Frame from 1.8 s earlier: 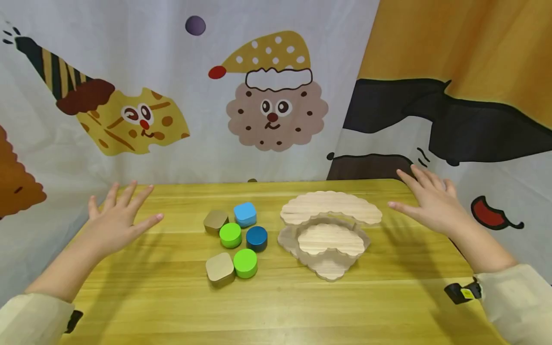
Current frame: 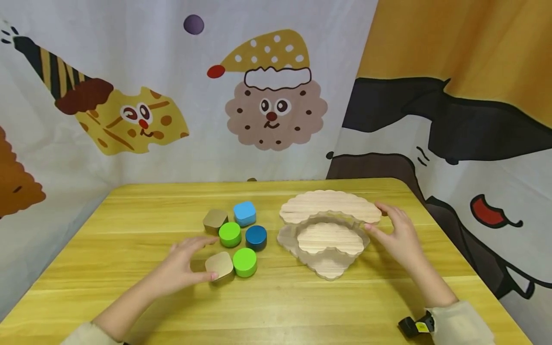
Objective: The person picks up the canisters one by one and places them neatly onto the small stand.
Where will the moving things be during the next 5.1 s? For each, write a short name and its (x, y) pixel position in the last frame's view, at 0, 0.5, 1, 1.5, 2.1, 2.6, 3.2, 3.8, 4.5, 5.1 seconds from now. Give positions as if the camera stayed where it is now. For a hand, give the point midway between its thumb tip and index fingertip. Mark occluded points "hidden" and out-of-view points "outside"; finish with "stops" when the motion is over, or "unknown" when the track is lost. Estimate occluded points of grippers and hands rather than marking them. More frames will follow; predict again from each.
gold square tin: (220, 267) (220, 268) (220, 268) (214, 263) (217, 250) (232, 241) (262, 231) (304, 221) (343, 205) (364, 200)
left hand: (219, 258) (224, 268) (223, 269) (217, 263) (219, 251) (233, 241) (264, 233) (306, 222) (346, 204) (369, 198)

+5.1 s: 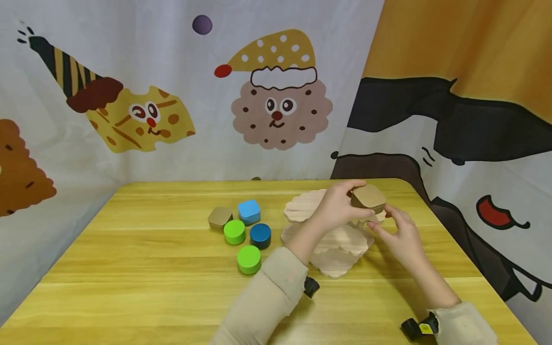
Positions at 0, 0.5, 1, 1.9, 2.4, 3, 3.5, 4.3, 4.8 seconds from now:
left hand: (373, 197) (380, 199) (379, 201) (354, 201) (313, 210) (262, 213) (232, 211) (219, 212) (221, 217)

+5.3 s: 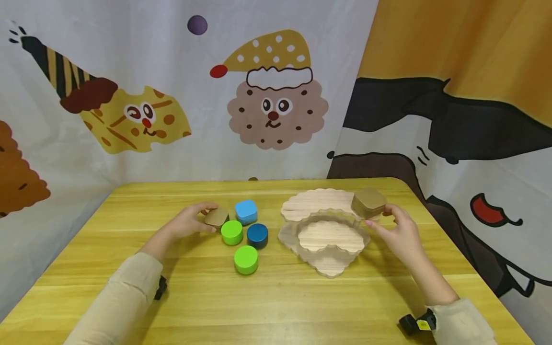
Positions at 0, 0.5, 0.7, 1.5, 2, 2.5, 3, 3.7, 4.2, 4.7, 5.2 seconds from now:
gold square tin: (216, 218) (213, 214) (213, 211) (240, 203) (271, 204) (302, 202) (319, 198) (330, 188) (334, 190) (338, 191) (339, 191)
left hand: (218, 218) (214, 212) (215, 209) (240, 203) (273, 203) (304, 201) (320, 197) (332, 186) (336, 187) stops

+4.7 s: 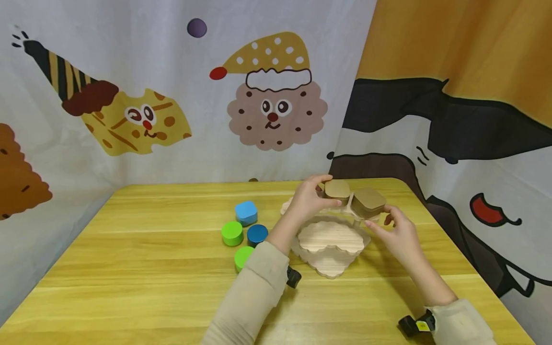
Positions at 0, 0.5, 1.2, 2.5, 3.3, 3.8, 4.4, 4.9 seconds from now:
green round tin: (232, 233) (232, 233) (232, 233) (232, 233) (232, 233) (232, 233) (232, 225) (244, 216)
left hand: (339, 189) (339, 188) (323, 192) (240, 211) (234, 228) (235, 231) (236, 222) (248, 214)

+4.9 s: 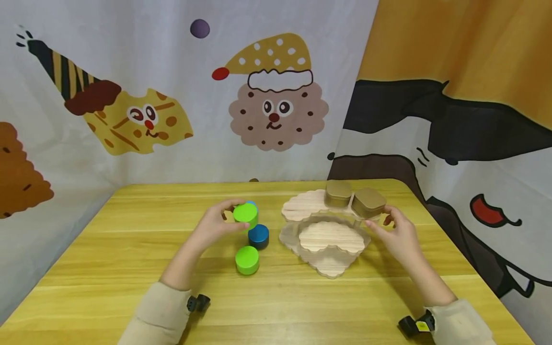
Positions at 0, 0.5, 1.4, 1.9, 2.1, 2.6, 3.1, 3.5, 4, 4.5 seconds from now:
green round tin: (246, 216) (267, 202) (306, 193) (311, 194) stops
left hand: (249, 213) (273, 200) (310, 190) (316, 190) (317, 191) (315, 192) (298, 204) (282, 217) (266, 235) (252, 249)

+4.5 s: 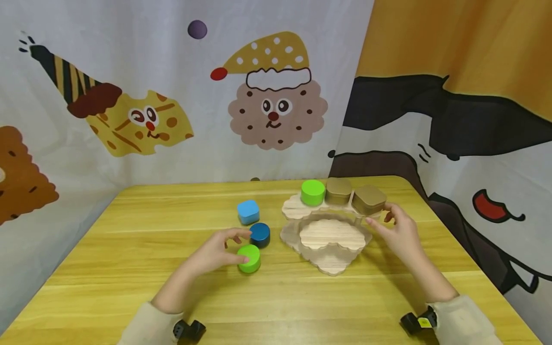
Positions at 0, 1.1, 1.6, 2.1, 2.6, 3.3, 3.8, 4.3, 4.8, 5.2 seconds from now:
green round tin: (249, 259) (250, 257) (255, 246) (272, 224) (287, 204) (294, 202) stops
left hand: (253, 247) (253, 256) (258, 244) (276, 222) (289, 202) (297, 198) (294, 195) (263, 185) (254, 190) (251, 197)

